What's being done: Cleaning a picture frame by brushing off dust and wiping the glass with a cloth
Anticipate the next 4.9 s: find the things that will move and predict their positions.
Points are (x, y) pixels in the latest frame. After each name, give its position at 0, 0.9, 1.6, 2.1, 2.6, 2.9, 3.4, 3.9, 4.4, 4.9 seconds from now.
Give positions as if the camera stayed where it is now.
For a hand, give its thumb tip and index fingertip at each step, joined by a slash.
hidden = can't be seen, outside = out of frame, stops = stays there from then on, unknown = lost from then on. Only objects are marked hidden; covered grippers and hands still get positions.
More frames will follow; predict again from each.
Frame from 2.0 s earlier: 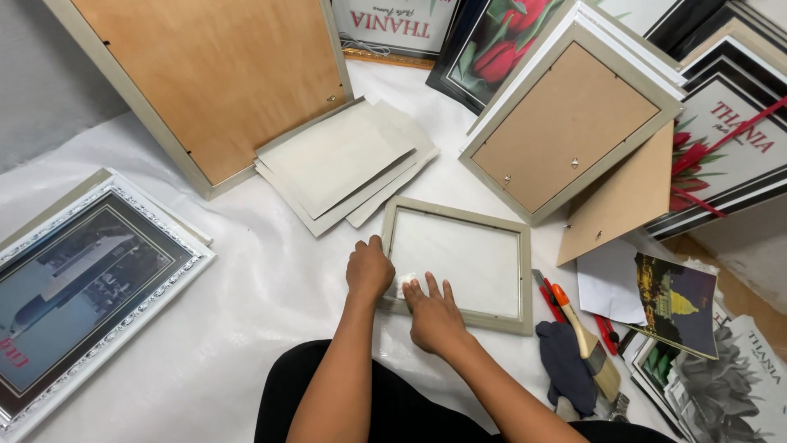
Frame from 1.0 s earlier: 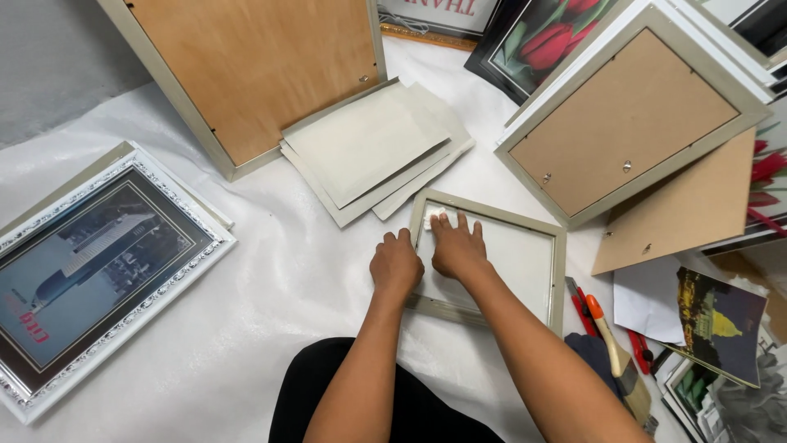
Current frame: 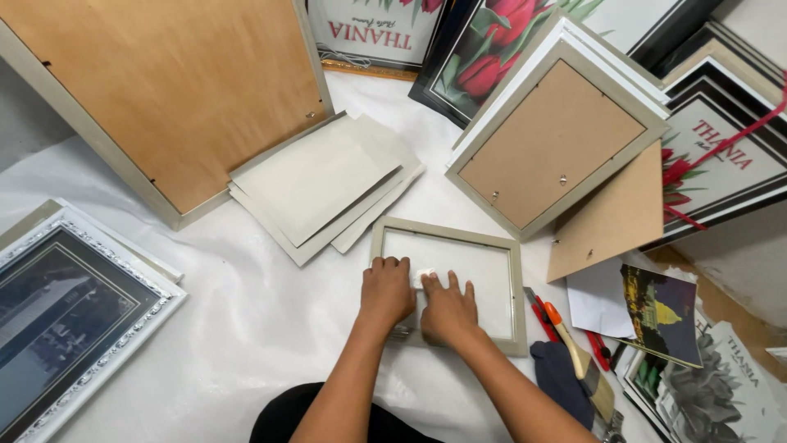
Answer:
small folded white wiping cloth: (423, 277) (430, 317) (434, 255) (438, 283) (449, 312) (449, 263) (451, 271) (458, 317) (465, 251) (474, 302)
left hand: (411, 288)/(404, 263) (412, 291)/(408, 267) (410, 293)/(406, 273) (413, 296)/(404, 271) (405, 278)/(395, 248) (409, 282)/(395, 251) stops
right hand: (436, 314)/(427, 280) (449, 354)/(432, 318) (447, 291)/(438, 256) (457, 323)/(441, 285) (474, 356)/(452, 312) (461, 298)/(451, 263) (467, 307)/(454, 274) (482, 355)/(464, 316) (474, 282)/(468, 252) (490, 340)/(478, 302)

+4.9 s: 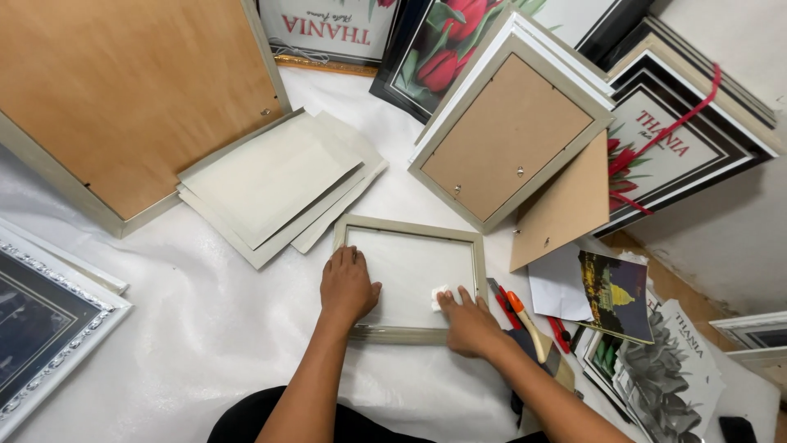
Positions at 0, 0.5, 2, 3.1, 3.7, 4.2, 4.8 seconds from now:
small folded white wiping cloth: (439, 297) (454, 274) (375, 304) (418, 280) (383, 251) (398, 252) (466, 299)
left hand: (378, 285)/(357, 255) (379, 286)/(358, 257) (339, 283)/(325, 262) (340, 273)/(330, 266) (338, 274)/(330, 265) (343, 273)/(331, 265) (352, 272)/(332, 260)
right hand: (455, 333)/(443, 296) (467, 311)/(458, 274) (397, 345)/(380, 307) (440, 321)/(422, 280) (384, 286)/(386, 254) (420, 285)/(398, 252) (479, 331)/(465, 296)

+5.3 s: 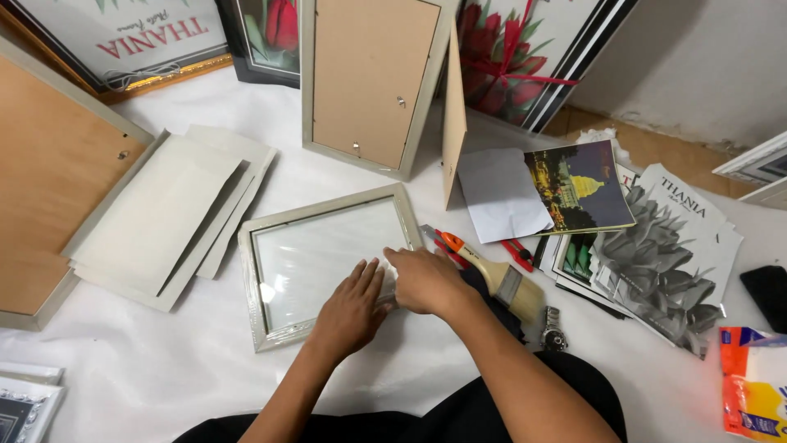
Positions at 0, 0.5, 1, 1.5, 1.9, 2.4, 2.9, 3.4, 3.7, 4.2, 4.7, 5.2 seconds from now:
small folded white wiping cloth: (387, 277) (378, 210) (386, 251) (415, 243) (395, 210) (390, 215) (390, 249) (390, 292) stops
left hand: (386, 306)/(380, 271) (394, 238)/(371, 216) (389, 279)/(367, 257) (435, 277)/(408, 247) (422, 232)/(389, 215) (391, 241)/(391, 228) (380, 285)/(381, 268) (395, 344)/(376, 302) (299, 381)/(273, 349) (303, 439)/(270, 398) (411, 442)/(376, 415) (410, 419)/(400, 398)
right hand: (409, 281)/(388, 258) (409, 273)/(391, 259) (400, 271)/(383, 245) (396, 265)/(381, 244) (396, 260)/(383, 235) (413, 240)/(400, 230) (413, 235)/(408, 209) (401, 291)/(384, 273) (416, 297)/(403, 270) (443, 327)/(432, 286) (471, 357)/(461, 304) (427, 398)/(408, 346)

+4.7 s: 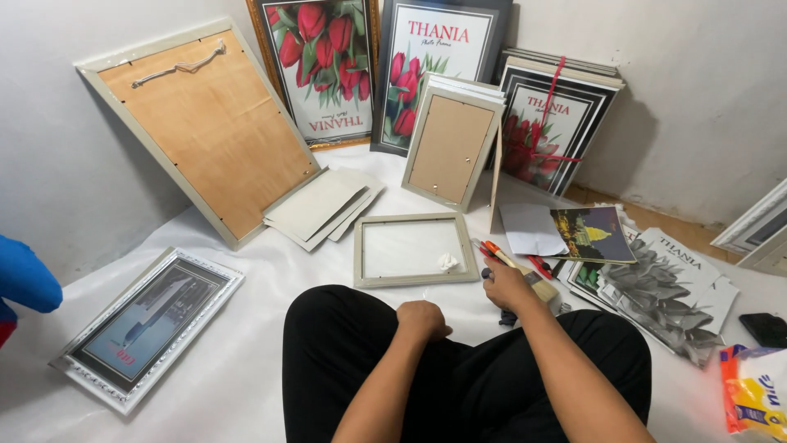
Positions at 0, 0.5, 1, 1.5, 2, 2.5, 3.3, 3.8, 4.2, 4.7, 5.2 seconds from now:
small folded white wiping cloth: (448, 262) (448, 262) (448, 262) (448, 262) (448, 262) (440, 261) (426, 251) (418, 255) (418, 256) (421, 261) (408, 265)
small gray-beige picture frame with clear glass and no backing: (413, 249) (413, 249) (413, 249) (413, 249) (413, 249) (407, 248) (404, 255) (405, 256) (406, 258) stops
left hand: (447, 330)/(428, 319) (448, 346)/(442, 341) (439, 371)/(437, 377) (466, 322)/(458, 330) (373, 216)/(371, 220) (360, 233)/(347, 236) (362, 238)/(346, 242) (363, 240)/(345, 242) (362, 243)/(347, 241) (359, 240)/(348, 247) (360, 245)/(350, 249)
right hand: (489, 282)/(487, 262) (460, 278)/(453, 262) (425, 283)/(421, 267) (435, 269)/(429, 255) (449, 238)/(448, 239) (443, 263)/(446, 261) (417, 259)/(428, 255) (415, 259)/(420, 258) (418, 265)/(420, 257) (423, 270)/(423, 258) (412, 274)/(411, 265)

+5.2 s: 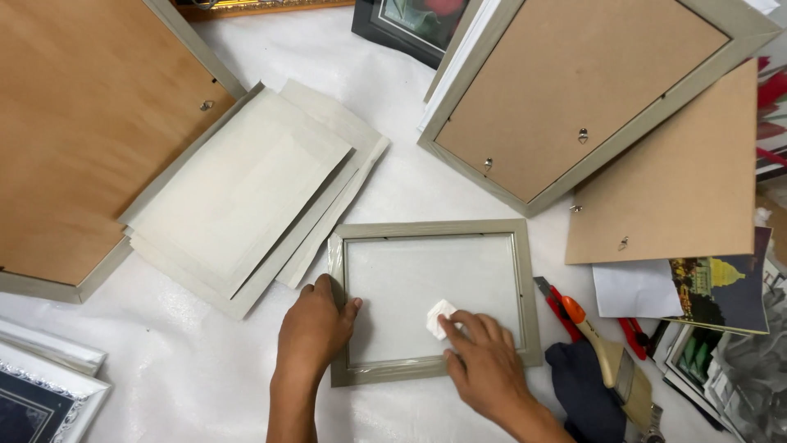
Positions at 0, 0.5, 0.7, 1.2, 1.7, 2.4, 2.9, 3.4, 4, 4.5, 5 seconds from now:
small folded white wiping cloth: (440, 319) (441, 327) (503, 297) (376, 279) (363, 332) (358, 280) (355, 247) (366, 348) (475, 316) (420, 317) (417, 300)
left hand: (354, 302)/(332, 298) (350, 305)/(328, 295) (340, 312)/(326, 290) (335, 313)/(329, 285) (338, 299)/(319, 270) (335, 295)/(317, 268) (331, 297)/(319, 269) (344, 297)/(327, 269) (346, 299)/(322, 270) stops
right hand: (451, 353)/(447, 320) (451, 367)/(452, 325) (494, 333)/(497, 301) (385, 313)/(375, 282) (367, 341)/(364, 333) (365, 337)/(366, 338) (359, 259)/(356, 256) (373, 352)/(370, 350) (484, 328)/(483, 328) (428, 327)/(429, 322) (426, 310)/(425, 308)

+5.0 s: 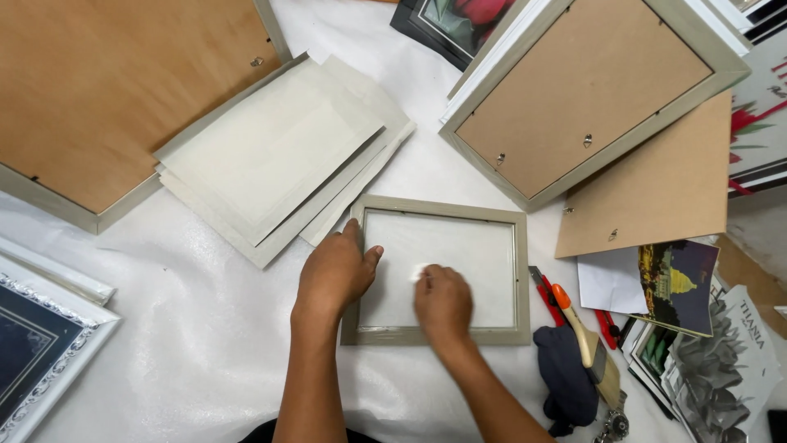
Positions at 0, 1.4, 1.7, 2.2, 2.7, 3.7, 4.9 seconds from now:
small folded white wiping cloth: (419, 273) (475, 242) (503, 234) (511, 229) (506, 234) (508, 230) (371, 218)
left hand: (375, 253)/(350, 230) (367, 251)/(356, 229) (368, 253)/(356, 229) (369, 254)/(356, 228) (367, 253)/(355, 227) (371, 256)/(353, 227) (355, 260)/(346, 215)
right hand: (428, 282)/(426, 281) (476, 245)/(474, 242) (497, 242)/(502, 236) (491, 238)/(509, 228) (492, 235)/(511, 227) (504, 241)/(507, 231) (375, 233)/(367, 230)

